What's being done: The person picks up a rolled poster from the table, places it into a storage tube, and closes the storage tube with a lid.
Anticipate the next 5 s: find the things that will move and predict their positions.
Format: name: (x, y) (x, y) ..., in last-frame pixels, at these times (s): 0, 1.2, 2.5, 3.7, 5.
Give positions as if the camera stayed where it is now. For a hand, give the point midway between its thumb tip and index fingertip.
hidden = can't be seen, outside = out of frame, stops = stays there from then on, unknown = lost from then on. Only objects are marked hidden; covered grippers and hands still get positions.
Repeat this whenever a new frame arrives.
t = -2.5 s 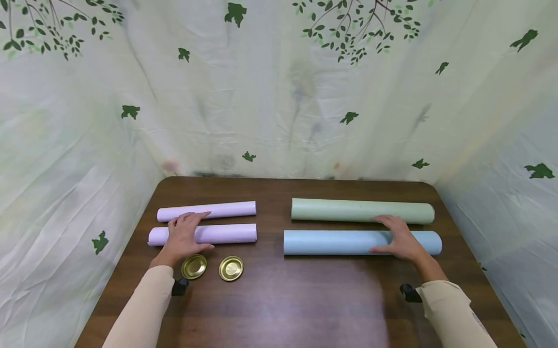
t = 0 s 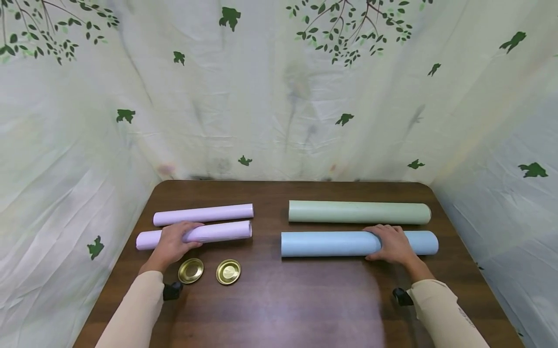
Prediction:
lavender rolled poster: (195, 235) (204, 232) (218, 228) (229, 228) (249, 229)
light blue storage tube: (359, 244) (363, 234) (358, 228) (351, 228) (345, 225)
left hand: (194, 234) (203, 233) (217, 229) (231, 229) (252, 229)
right hand: (357, 243) (361, 236) (358, 227) (351, 228) (345, 226)

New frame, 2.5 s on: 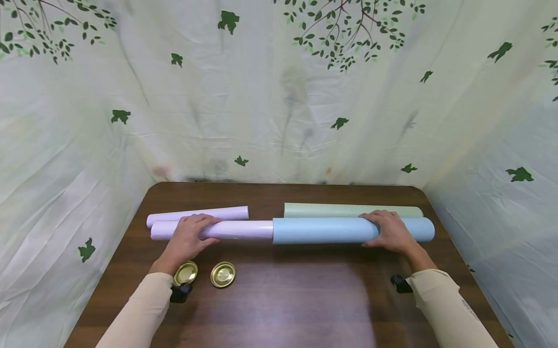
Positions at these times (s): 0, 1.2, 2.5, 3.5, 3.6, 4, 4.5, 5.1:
lavender rolled poster: (214, 230) (225, 230) (245, 230) (255, 230) (256, 229) (254, 229) (248, 230) (243, 231)
light blue storage tube: (353, 230) (346, 231) stops
left hand: (212, 231) (227, 231) (248, 231) (252, 229) (253, 230) (245, 225) (212, 217) (195, 226)
right hand: (353, 230) (346, 230) stops

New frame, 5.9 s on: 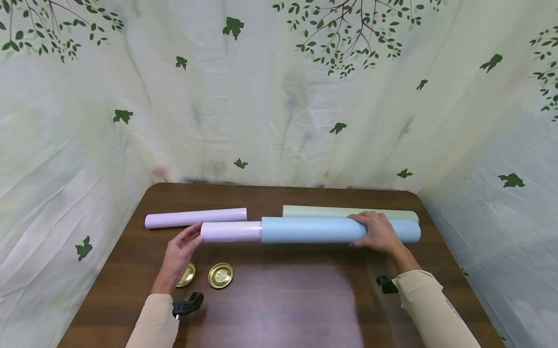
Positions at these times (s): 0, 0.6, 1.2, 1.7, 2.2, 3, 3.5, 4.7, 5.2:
lavender rolled poster: (241, 231) (240, 233) (241, 235) (244, 235) (247, 235) (252, 234) (253, 233) hidden hidden
left hand: (196, 230) (201, 231) (209, 234) (219, 233) (226, 232) (238, 231) (244, 231) (243, 231) (224, 245)

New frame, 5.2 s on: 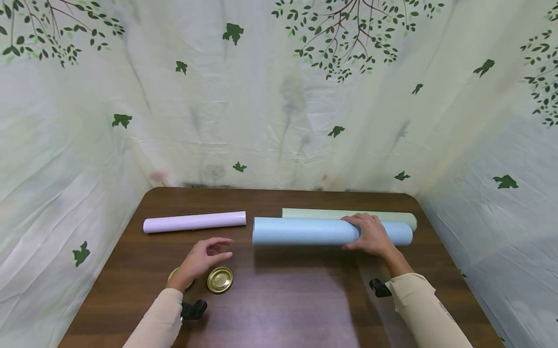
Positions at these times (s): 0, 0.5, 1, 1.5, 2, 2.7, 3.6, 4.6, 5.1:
gold metal lid: (220, 279) (220, 279) (220, 279) (220, 279) (222, 278) (227, 269) (230, 257) (235, 241) (238, 235)
left hand: (224, 248) (216, 262) (220, 273) (219, 281) (220, 281) (224, 271) (227, 259) (231, 244) (233, 235)

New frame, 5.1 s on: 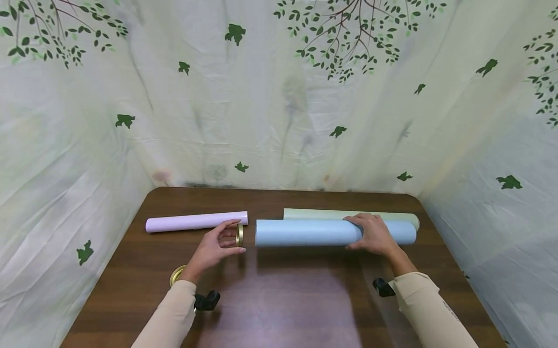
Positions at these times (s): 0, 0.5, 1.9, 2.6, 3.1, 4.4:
gold metal lid: (240, 235) (245, 231) (252, 233) (252, 234) (254, 234) hidden
left hand: (235, 235) (240, 232) (248, 233) stops

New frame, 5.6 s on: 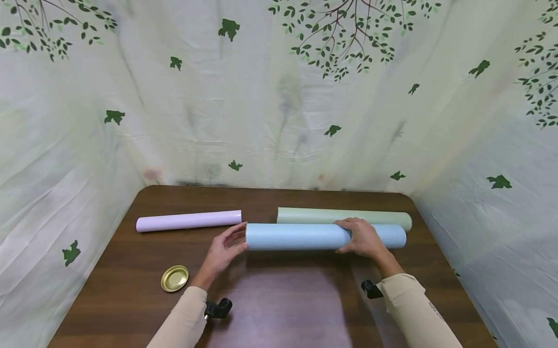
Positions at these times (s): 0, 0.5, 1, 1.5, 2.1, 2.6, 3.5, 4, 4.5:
light blue storage tube: (326, 237) (325, 236) (322, 237) (321, 237) (320, 237) (315, 243) (304, 258) stops
left hand: (239, 234) (242, 234) (247, 236) (253, 237) (257, 238) (253, 242) (243, 259) stops
right hand: (326, 237) (325, 237) (323, 237) (321, 237) (319, 237) (314, 243) (303, 257) stops

